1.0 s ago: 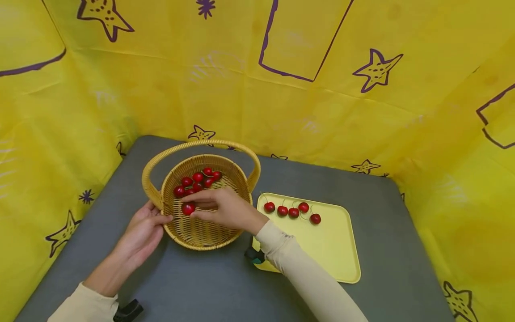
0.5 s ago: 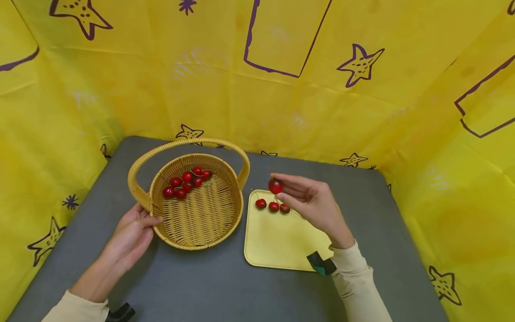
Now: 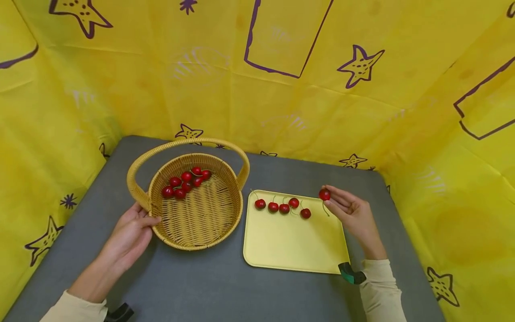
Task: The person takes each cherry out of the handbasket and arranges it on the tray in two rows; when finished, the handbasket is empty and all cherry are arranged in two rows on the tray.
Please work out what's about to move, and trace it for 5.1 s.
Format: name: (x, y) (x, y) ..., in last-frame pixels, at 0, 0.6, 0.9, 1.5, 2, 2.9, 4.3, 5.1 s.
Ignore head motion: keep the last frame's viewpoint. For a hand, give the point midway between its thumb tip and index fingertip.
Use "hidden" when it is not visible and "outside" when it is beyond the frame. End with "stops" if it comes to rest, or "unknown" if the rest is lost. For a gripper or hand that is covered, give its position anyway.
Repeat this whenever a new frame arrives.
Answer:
red cherry: (324, 194) (321, 201) (318, 204) (315, 206) stops
right hand: (325, 196) (321, 202) (317, 205) (314, 207) (314, 208) (279, 183) (174, 189) (168, 195)

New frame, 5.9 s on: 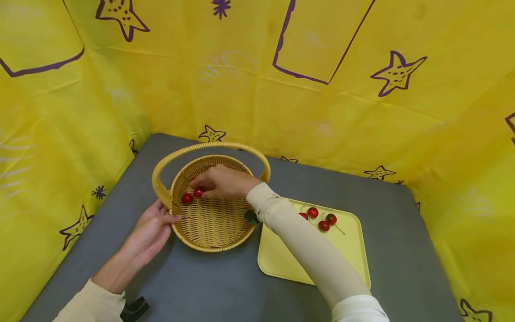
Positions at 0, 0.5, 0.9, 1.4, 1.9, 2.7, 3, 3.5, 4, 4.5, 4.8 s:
red cherry: (199, 192) (235, 204) (316, 213) (354, 225) (350, 222) stops
right hand: (191, 193) (229, 205) (312, 216) (353, 225) (347, 222) (346, 220) (340, 214) (299, 201) (246, 194) (196, 186) (187, 194)

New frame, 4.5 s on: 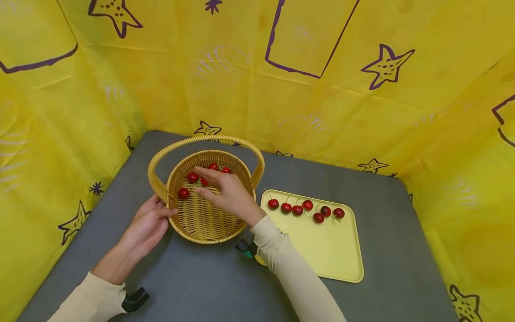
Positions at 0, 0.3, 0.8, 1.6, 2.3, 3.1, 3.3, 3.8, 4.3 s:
red cherry: (183, 193) (183, 193) (183, 193) (187, 201) (216, 193) (277, 214) (274, 222) (269, 226) (268, 226)
right hand: (190, 180) (182, 188) (177, 195) (179, 200) (211, 196) (273, 216) (270, 224) (265, 228) (264, 228)

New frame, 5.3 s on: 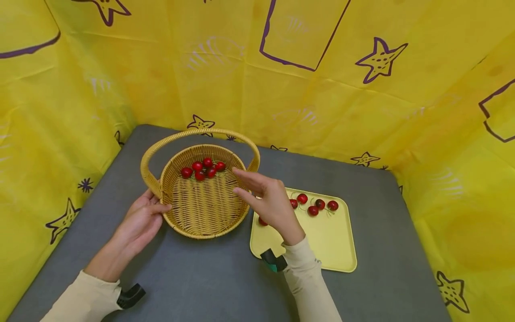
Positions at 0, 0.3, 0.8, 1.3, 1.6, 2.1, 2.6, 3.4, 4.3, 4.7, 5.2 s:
red cherry: (200, 175) (200, 175) (200, 175) (197, 177) (196, 182) (194, 182) (197, 172) (275, 195) (282, 220) stops
right hand: (229, 182) (199, 163) (187, 165) (191, 176) (191, 182) (188, 183) (193, 172) (272, 197) (279, 222) (277, 223) (279, 216)

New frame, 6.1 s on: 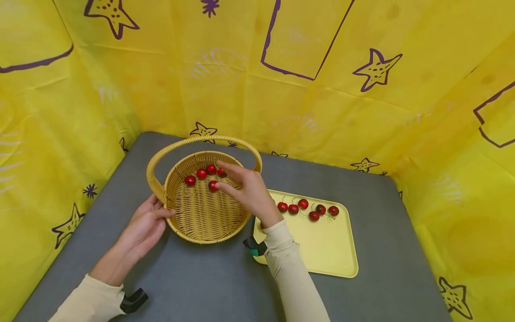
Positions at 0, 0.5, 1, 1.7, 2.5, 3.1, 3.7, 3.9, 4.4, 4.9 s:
red cherry: (213, 186) (213, 186) (213, 186) (213, 185) (245, 174) (300, 207) (298, 222) (297, 224) stops
right hand: (212, 175) (206, 178) (208, 184) (206, 185) (240, 174) (296, 208) (295, 224) (294, 226) (291, 227) (290, 214)

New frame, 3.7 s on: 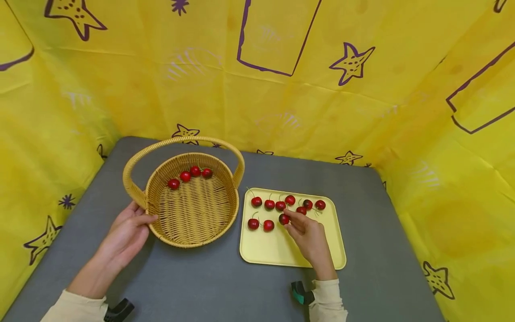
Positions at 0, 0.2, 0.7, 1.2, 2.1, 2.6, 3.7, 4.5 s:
red cherry: (173, 183) (173, 183) (173, 183) (173, 183) (173, 183) (173, 183) (172, 179) (241, 193)
right hand: (281, 221) (281, 223) (278, 224) (275, 211) (163, 167) (167, 179) (164, 182) (237, 196)

